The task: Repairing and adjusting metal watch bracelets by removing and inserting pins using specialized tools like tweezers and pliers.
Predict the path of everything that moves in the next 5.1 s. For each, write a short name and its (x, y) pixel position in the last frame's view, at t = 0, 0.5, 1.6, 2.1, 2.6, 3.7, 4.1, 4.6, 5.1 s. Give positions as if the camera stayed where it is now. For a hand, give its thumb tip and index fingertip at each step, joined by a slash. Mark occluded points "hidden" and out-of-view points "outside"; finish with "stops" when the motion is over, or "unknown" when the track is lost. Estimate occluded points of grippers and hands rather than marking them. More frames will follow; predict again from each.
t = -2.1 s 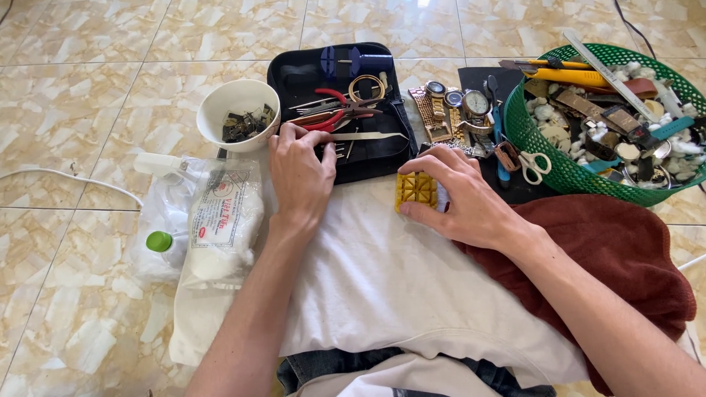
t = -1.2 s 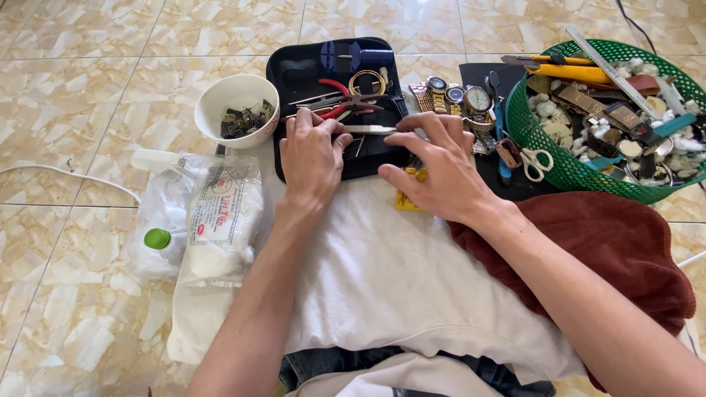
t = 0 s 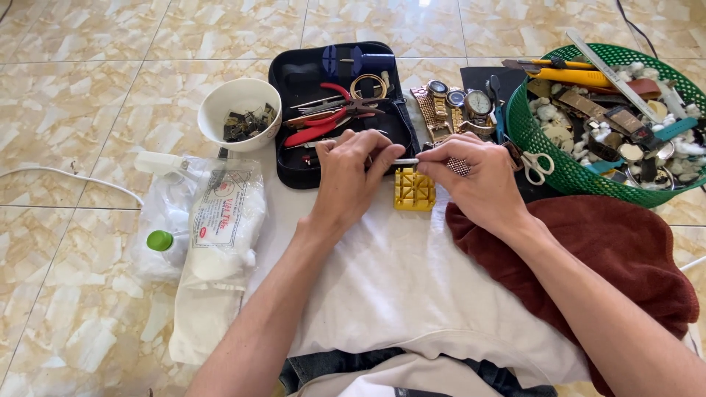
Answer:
yellow watch band holder block: (415, 189) (415, 189) (414, 206) stops
curved steel tweezers: (336, 140) (336, 140) (336, 140) (336, 140) (336, 140) (350, 145) (360, 149) (369, 148) (359, 151)
small steel pin punch: (404, 161) (415, 148) (386, 137) (415, 152) (418, 158) (441, 193) (440, 191) hidden hidden
left hand: (408, 150)/(395, 157) (415, 153)/(414, 145) (388, 146)/(384, 131) (405, 155)/(409, 150) (412, 164)/(411, 156) (365, 150)/(339, 135) (369, 153)/(356, 134) (373, 153)/(372, 132) (347, 151)/(322, 130)
right hand: (419, 167)/(418, 162) (424, 161)/(421, 155) (408, 210)/(410, 142) (425, 160)/(429, 148) (421, 163)/(424, 150) (444, 180)/(443, 173) (442, 181)/(442, 174) stops

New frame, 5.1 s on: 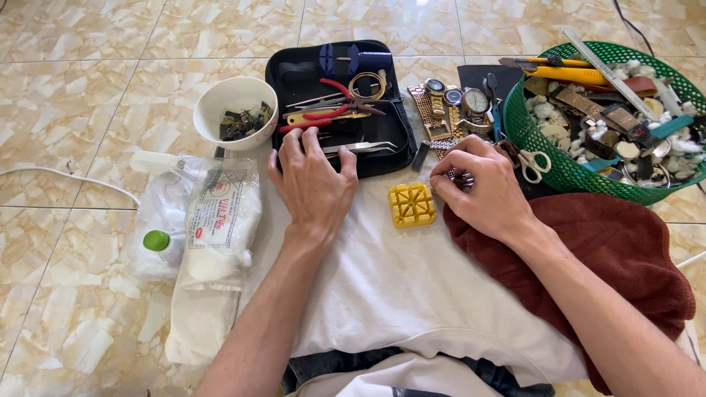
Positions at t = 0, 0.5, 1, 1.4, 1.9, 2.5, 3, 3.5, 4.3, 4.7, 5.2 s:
small steel pin punch: hidden hidden hidden hidden hidden (441, 195) (392, 171) (342, 146) hidden hidden hidden
red-handled case knife: (307, 125) (278, 92) (281, 103) stops
left hand: (344, 151)/(319, 130) (332, 146)/(314, 121) (331, 144)/(323, 119) (331, 144)/(321, 124) (327, 149)/(332, 125) (334, 157)/(339, 157) (321, 153)/(324, 143) (324, 158)/(305, 144) (318, 162)/(303, 143) (318, 160)/(302, 143) (320, 160)/(308, 147)
right hand: (437, 182)/(434, 176) (435, 180)/(434, 175) (435, 181)/(433, 176) (435, 181)/(432, 175) (436, 183)/(433, 177) (452, 185)/(437, 178) (444, 173)/(438, 167) (355, 150)/(344, 143) (343, 149)/(332, 154) (343, 144)/(336, 143) (339, 144)/(342, 143)

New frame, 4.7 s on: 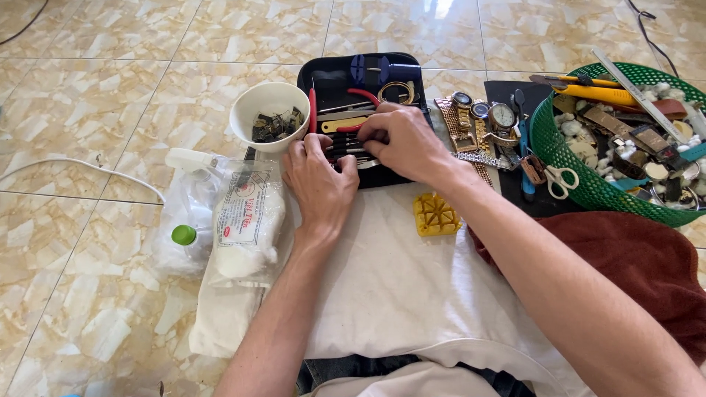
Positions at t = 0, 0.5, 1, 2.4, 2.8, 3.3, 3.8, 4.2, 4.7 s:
small steel pin punch: hidden hidden hidden hidden hidden hidden hidden (365, 139) (402, 133)
left hand: (343, 162)/(329, 144) (344, 162)/(334, 148) (345, 162)/(328, 140) (347, 161)/(333, 127) (346, 163)/(334, 127) (347, 162)/(332, 129) (348, 163)/(345, 137) (347, 162)/(346, 139) (411, 143)/(409, 136)
right hand: (369, 148)/(363, 146) (364, 148)/(368, 146) (361, 138)/(357, 138) (366, 134)/(362, 133) (368, 135)/(361, 135) (367, 135)/(360, 134) (370, 138)/(371, 137) (381, 140)/(382, 136) (418, 146)/(413, 140)

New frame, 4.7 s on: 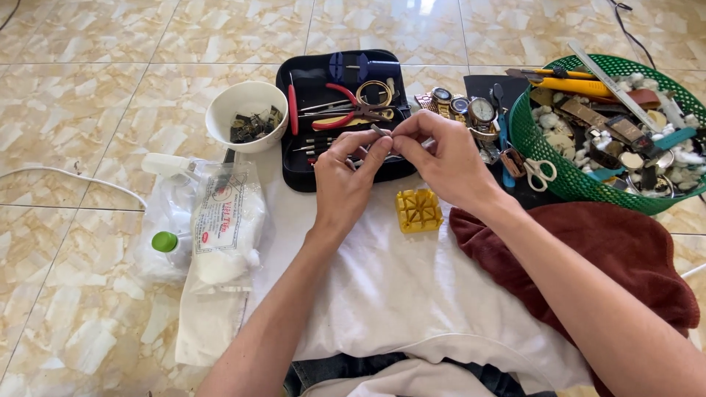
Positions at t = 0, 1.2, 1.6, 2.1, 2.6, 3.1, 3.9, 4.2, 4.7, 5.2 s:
small steel pin punch: (381, 131) (387, 215) stops
red-handled pliers: (354, 109) (354, 109) (354, 109) (367, 112) (368, 131) (363, 150) stops
gold flat case wrench: (353, 118) (353, 118) (353, 118) (372, 116) (377, 130) stops
gold metal rings: (374, 95) (374, 95) (374, 95) (378, 97) (378, 118) stops
left hand: (389, 141)/(388, 134) (391, 200)/(386, 203) (360, 137)/(360, 129) (371, 126)/(363, 88) (383, 129)/(365, 130) (341, 101)/(344, 97) (336, 103)/(336, 105) (335, 103)/(330, 100) (349, 98)/(339, 97) (340, 105)/(338, 108)
right hand: (397, 144)/(392, 138) (435, 220)/(431, 165) (470, 152)/(471, 195) (449, 178)/(443, 167) (447, 178)/(441, 170) stops

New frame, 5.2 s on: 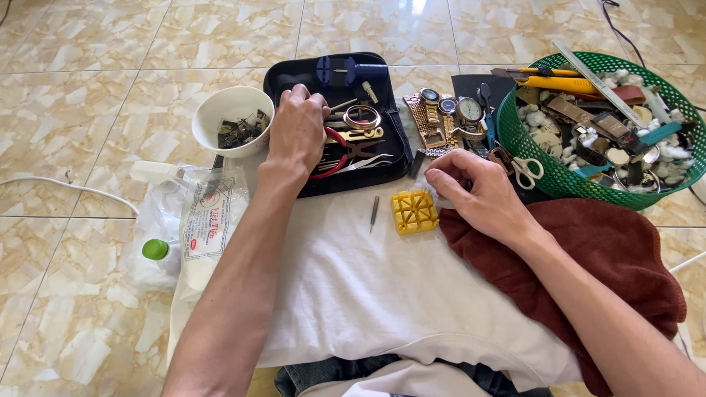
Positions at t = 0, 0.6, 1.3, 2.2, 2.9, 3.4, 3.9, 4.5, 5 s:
yellow watch band holder block: (415, 212) (415, 212) (415, 212) (415, 212) (415, 212) (415, 212) (415, 212) (416, 240) (421, 247)
small watchmaker's hammer: (347, 103) (351, 103) (357, 106) (385, 110) (425, 112) (403, 126) (376, 139) (386, 174) (384, 164)
left hand: (326, 107)/(324, 110) (336, 101)/(339, 108) (342, 104)/(344, 108) (339, 102)/(336, 99) (349, 101)/(348, 85) (382, 110)/(372, 92) (376, 143)/(380, 139) (381, 179)/(384, 174) (379, 170)/(381, 170)
right hand: (432, 177)/(426, 176) (413, 133)/(410, 131) (381, 110)/(381, 93) (415, 114)/(417, 100) (473, 129)/(470, 111) (426, 158)/(434, 141) (431, 158)/(436, 119) (405, 259)/(394, 205) (378, 217)/(372, 216)

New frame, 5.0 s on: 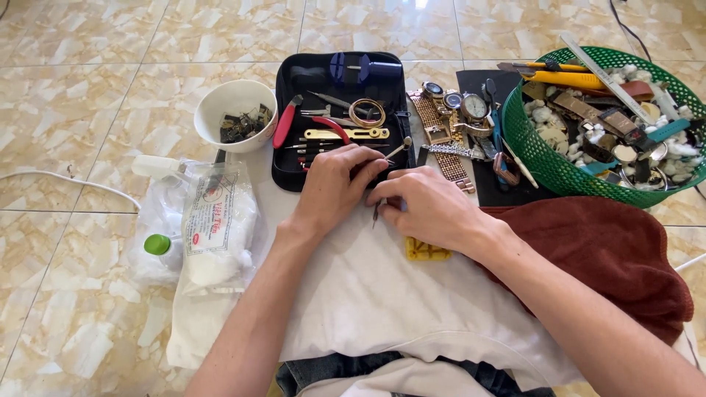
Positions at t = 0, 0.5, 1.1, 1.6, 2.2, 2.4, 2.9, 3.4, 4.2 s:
yellow watch band holder block: (427, 241) (427, 241) (427, 241) (422, 220) (413, 199) (417, 198) (414, 198) (414, 200) (402, 208)
small watchmaker's hammer: (389, 156) (392, 166) (432, 148) (500, 212) (484, 205) (479, 200) (495, 175) (492, 174) (487, 172)
left hand: (384, 161)/(386, 161) (385, 174)/(386, 169) (443, 154)/(442, 138) (426, 245)/(425, 202) (426, 224)/(412, 180) (429, 224)/(416, 180) (428, 218)/(408, 182) (428, 222)/(412, 180) (380, 160)/(370, 157)
right hand: (382, 209)/(377, 208) (454, 177)/(454, 173) (444, 126)/(435, 136) (473, 168)/(474, 171) (484, 160)/(474, 172) (462, 199)/(472, 188) (493, 179)/(503, 172) (436, 184)/(443, 174) (411, 229)/(407, 180)

